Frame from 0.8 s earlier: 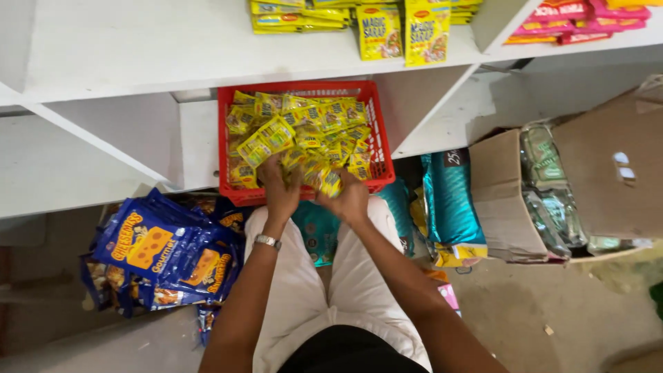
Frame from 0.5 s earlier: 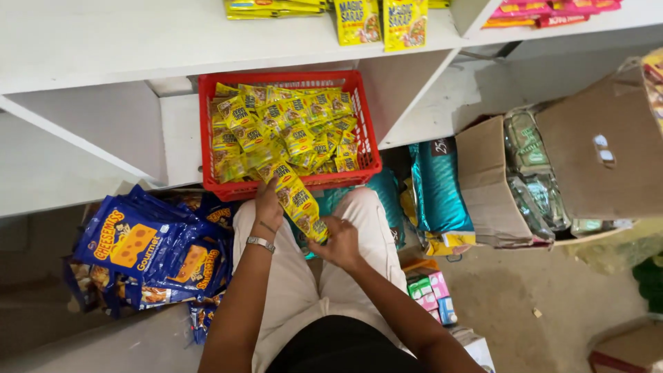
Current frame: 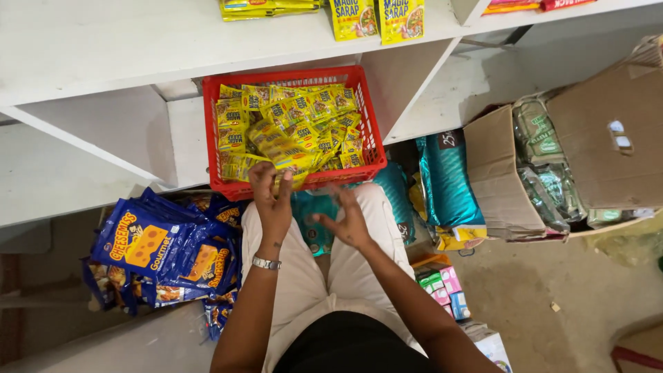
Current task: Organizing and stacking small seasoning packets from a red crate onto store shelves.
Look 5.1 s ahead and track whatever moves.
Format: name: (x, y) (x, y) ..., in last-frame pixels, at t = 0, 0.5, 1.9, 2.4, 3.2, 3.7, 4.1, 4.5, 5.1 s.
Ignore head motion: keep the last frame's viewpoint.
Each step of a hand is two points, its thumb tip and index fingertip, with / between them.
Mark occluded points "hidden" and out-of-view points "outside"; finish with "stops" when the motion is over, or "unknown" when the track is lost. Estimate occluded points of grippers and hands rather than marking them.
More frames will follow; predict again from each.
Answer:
strip of yellow seasoning packets: (280, 153) (303, 166) (324, 210) (302, 198) (276, 193) (266, 195) (263, 192) outside outside
left hand: (288, 175)/(281, 169) (287, 176)/(283, 151) (320, 214)/(316, 208) (316, 212)/(290, 178) (252, 181)/(265, 173) (234, 182)/(245, 168) (244, 190)/(229, 175) (153, 17)/outside outside
right hand: (315, 219)/(326, 185) (312, 198)/(309, 188) (324, 197)/(319, 190) (310, 212)/(306, 197) (295, 244)/(292, 183) (291, 224)/(290, 185) (290, 220)/(286, 181) (289, 87)/(284, 55) (288, 68)/(287, 40)

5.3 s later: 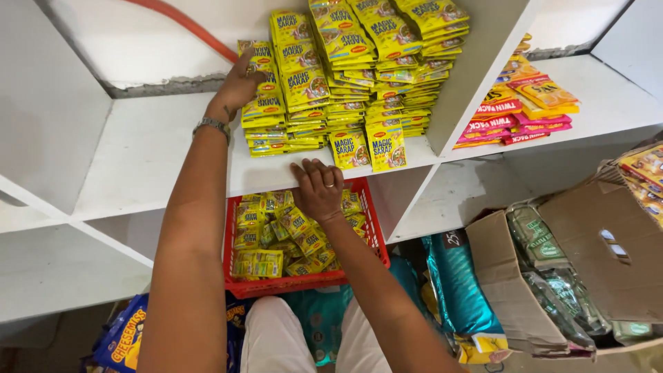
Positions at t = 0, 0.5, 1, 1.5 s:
strip of yellow seasoning packets: (261, 83) (249, 118) stops
left hand: (266, 76)/(257, 50) (223, 57)/(238, 55) (248, 170)/(230, 154) (251, 172)/(234, 157)
right hand: (297, 181)/(294, 164) (299, 181)/(296, 162) (283, 243)/(284, 228) (313, 250)/(314, 246)

